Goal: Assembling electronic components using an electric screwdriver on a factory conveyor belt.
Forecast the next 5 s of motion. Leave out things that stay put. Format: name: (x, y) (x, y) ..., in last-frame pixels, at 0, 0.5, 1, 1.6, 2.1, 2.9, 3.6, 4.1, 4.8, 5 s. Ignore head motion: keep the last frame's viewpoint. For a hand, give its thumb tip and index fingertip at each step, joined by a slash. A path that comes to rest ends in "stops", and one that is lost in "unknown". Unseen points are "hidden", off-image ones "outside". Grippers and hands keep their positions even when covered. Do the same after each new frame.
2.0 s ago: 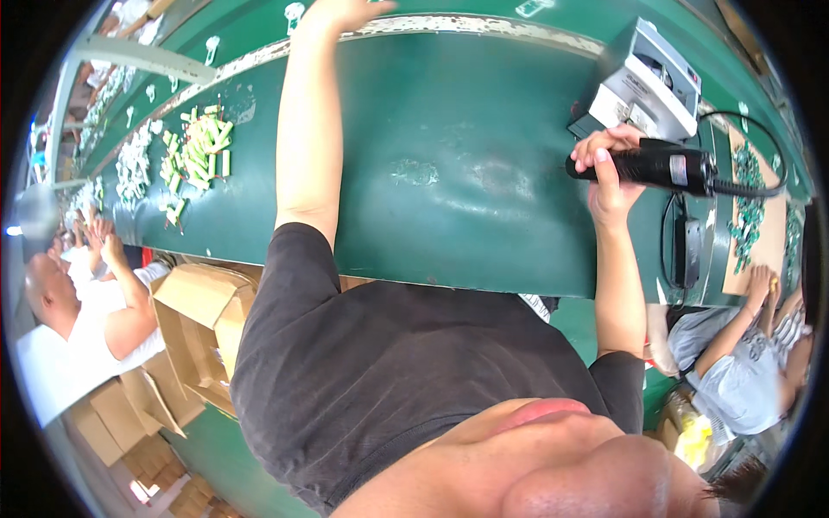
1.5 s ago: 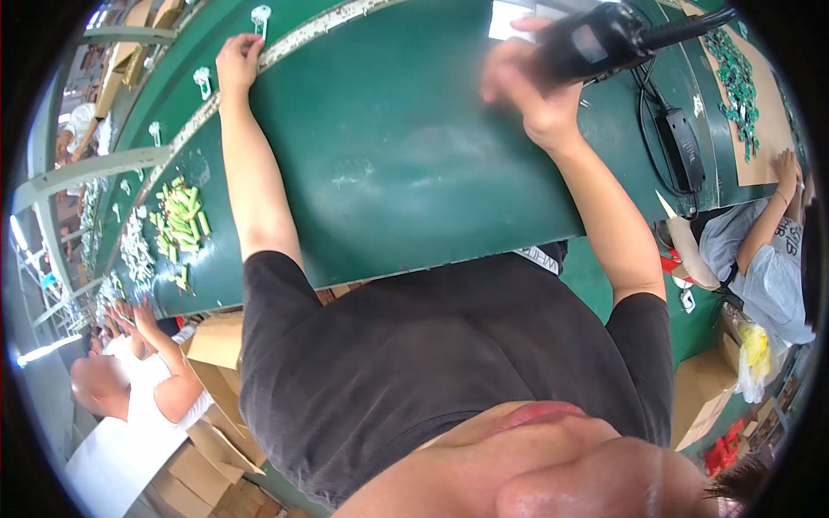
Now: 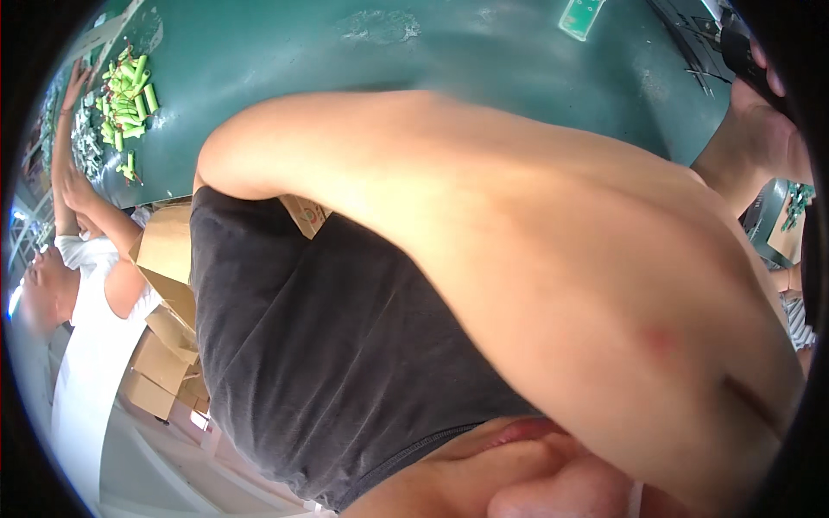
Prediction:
clear housing with green circuit board: (583, 13) (583, 13) (597, 6) (597, 3) (595, 6) outside hidden hidden hidden hidden
left hand: (643, 324)/(681, 333) (630, 217)/(650, 225) (567, 30)/(590, 12) (572, 32)/(585, 18) (572, 41)/(581, 23) outside unknown

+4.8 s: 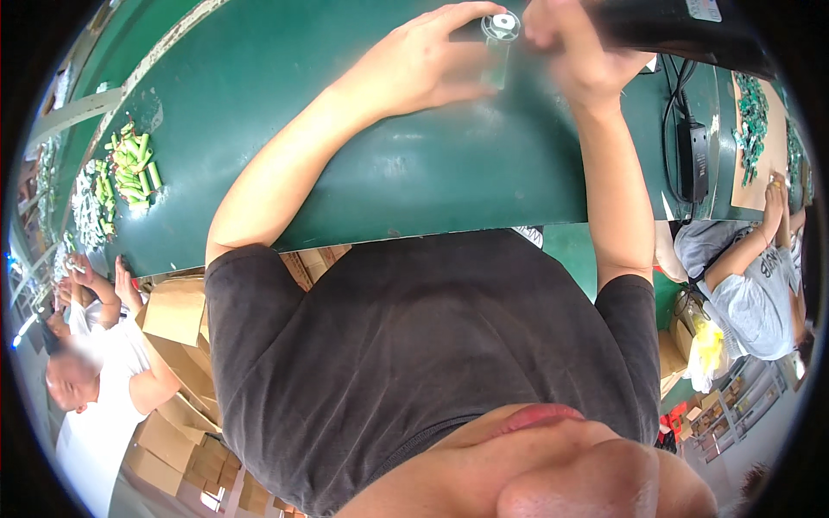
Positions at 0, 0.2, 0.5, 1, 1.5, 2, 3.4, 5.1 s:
black electric screwdriver: (661, 26) (652, 25) (626, 14) (648, 31) outside (644, 18) (637, 15) (760, 139)
clear housing with green circuit board: (499, 47) (496, 49) (494, 49) (493, 38) outside outside hidden outside
left hand: (486, 87)/(492, 58) (487, 87)/(495, 55) (486, 87)/(494, 60) (489, 78)/(494, 52) outside outside (494, 89)/(497, 71) outside
right hand: outside outside outside (543, 3)/outside (498, 15)/outside (541, 8)/outside outside (769, 131)/(762, 89)

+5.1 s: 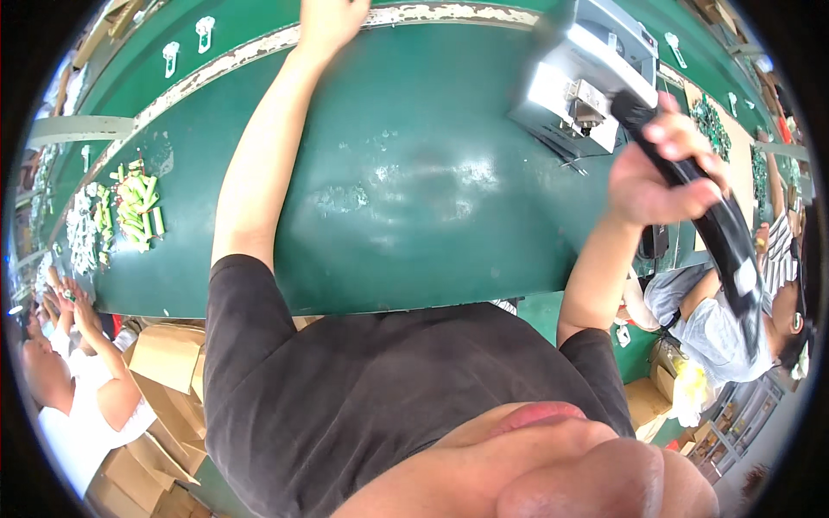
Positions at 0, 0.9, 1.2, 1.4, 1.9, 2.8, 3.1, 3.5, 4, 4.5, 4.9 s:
black electric screwdriver: (697, 197) (685, 169) (674, 122) (655, 126) (614, 135) (624, 127) (577, 88) (572, 96) (582, 104) stops
clear housing with green circuit board: hidden (482, 88) (493, 150) (491, 156) (492, 159) (484, 146) outside outside stops
left hand: outside (464, 107)/(464, 97) (466, 179)/(469, 168) (471, 177)/(484, 154) (473, 184)/(485, 159) (471, 168)/(491, 136) outside outside outside/(225, 508) outside/(210, 483) outside/(226, 495)
right hand: (705, 188)/(701, 151) (631, 129)/(685, 107) (657, 83)/(700, 79) (618, 85)/(654, 64) (543, 110)/(586, 83) (538, 108)/(581, 79) (497, 110)/(526, 76) (499, 115)/(518, 84) (503, 112)/(522, 88) (511, 110)/(529, 87) (509, 110)/(527, 89)

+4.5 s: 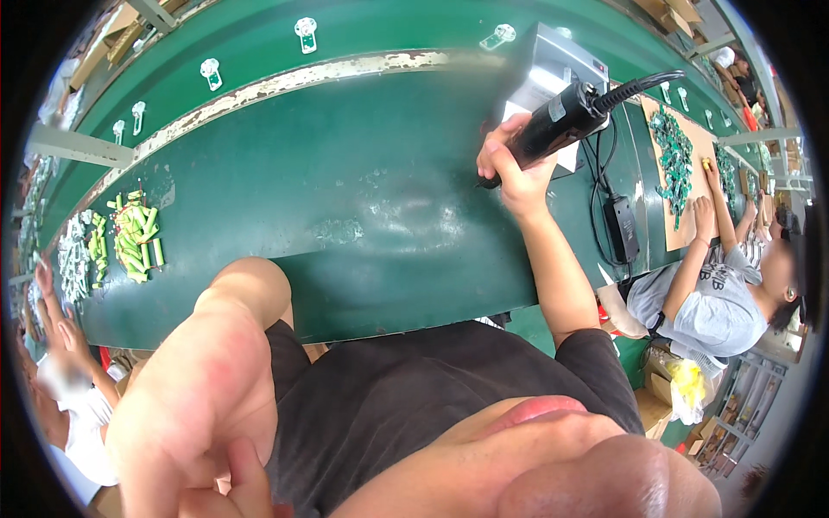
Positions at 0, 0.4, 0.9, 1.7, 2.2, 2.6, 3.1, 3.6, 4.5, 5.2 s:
black electric screwdriver: (551, 129) (550, 129) (549, 135) (555, 130) (554, 132) (531, 131) (564, 139) (638, 127) (572, 155) (554, 154)
clear housing with green circuit board: (497, 36) (497, 36) (497, 36) (497, 36) (497, 36) (497, 36) (497, 36) (481, 166) (463, 175) (462, 178)
left hand: outside/(227, 482) outside/(246, 490) (258, 510)/(245, 484) outside/(244, 479) (239, 511)/(230, 475) outside (396, 41)/(395, 35) (455, 199)/(454, 191) (457, 214)/(459, 189) (461, 216)/(461, 186)
right hand: (488, 143)/(502, 122) (486, 143)/(500, 124) (487, 147)/(503, 126) (486, 146)/(500, 127) (486, 147)/(506, 113) (473, 156)/(488, 116) (499, 144)/(537, 104) (589, 105)/(637, 88) (504, 145)/(554, 103) (473, 155)/(509, 113)

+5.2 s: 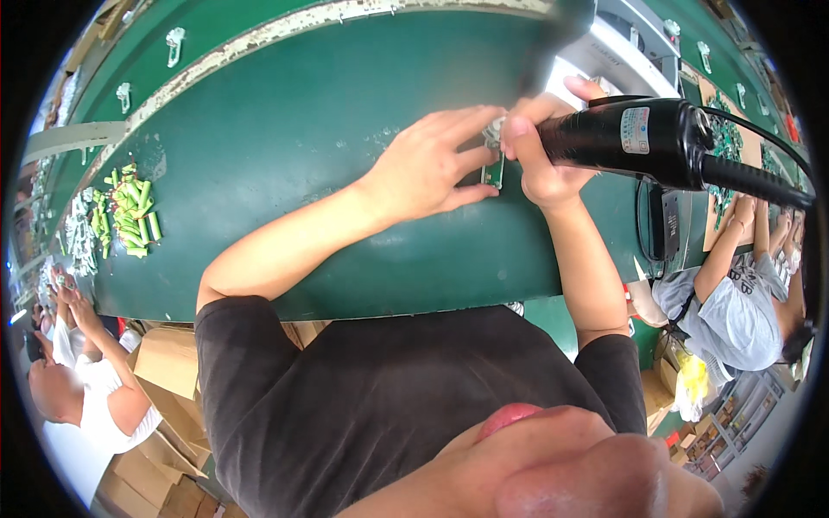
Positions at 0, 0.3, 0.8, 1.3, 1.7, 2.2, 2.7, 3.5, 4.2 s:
black electric screwdriver: (615, 137) (610, 127) (573, 106) (717, 188) (715, 121) (659, 149) (627, 125) (615, 101) (574, 92)
clear housing with green circuit board: (494, 153) (495, 46) (144, 53) stops
clear housing with green circuit board: outside outside outside (522, 77) (505, 151) (501, 156) (494, 160) (488, 170) hidden
left hand: (488, 189)/(491, 154) (466, 77)/(451, 36) outside (495, 106)/(501, 64) (488, 180)/(495, 150) (489, 183)/(495, 155) (490, 183)/(498, 155) (491, 181)/(496, 151) outside
right hand: (510, 120)/(562, 73) (519, 117)/(571, 74) (499, 114)/(544, 65) (652, 128)/(715, 114) (659, 79)/(709, 64) (580, 112)/(652, 72) (542, 101)/(607, 61) (510, 107)/(573, 43) (496, 118)/(556, 48)

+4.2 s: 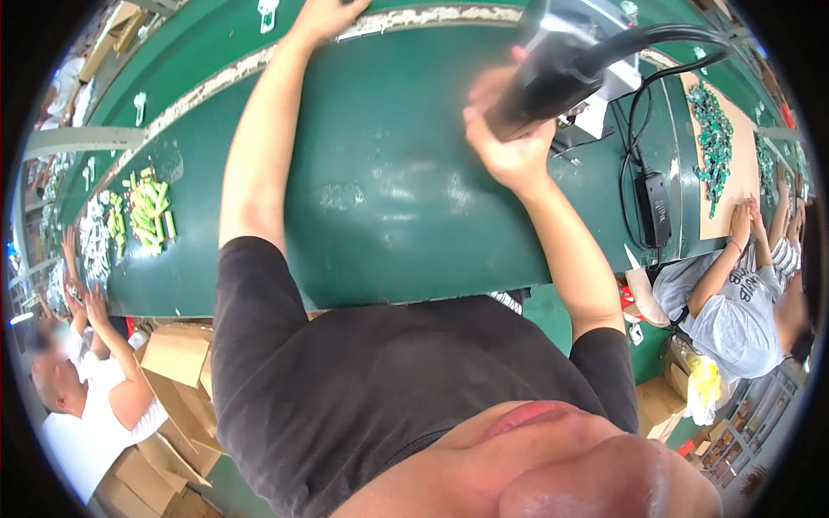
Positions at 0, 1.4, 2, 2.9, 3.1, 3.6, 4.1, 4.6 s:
black electric screwdriver: (541, 88) (533, 101) (541, 99) (544, 105) (541, 103) (549, 106) (552, 114) (555, 102)
left hand: outside (371, 1)/outside (369, 4)/outside outside stops
right hand: (477, 116)/(522, 52) (472, 117)/(506, 79) (476, 121)/(513, 74) (479, 120)/(511, 84) (478, 121)/(513, 74) (478, 124)/(503, 82) (479, 128)/(512, 79) (480, 118)/(508, 73)

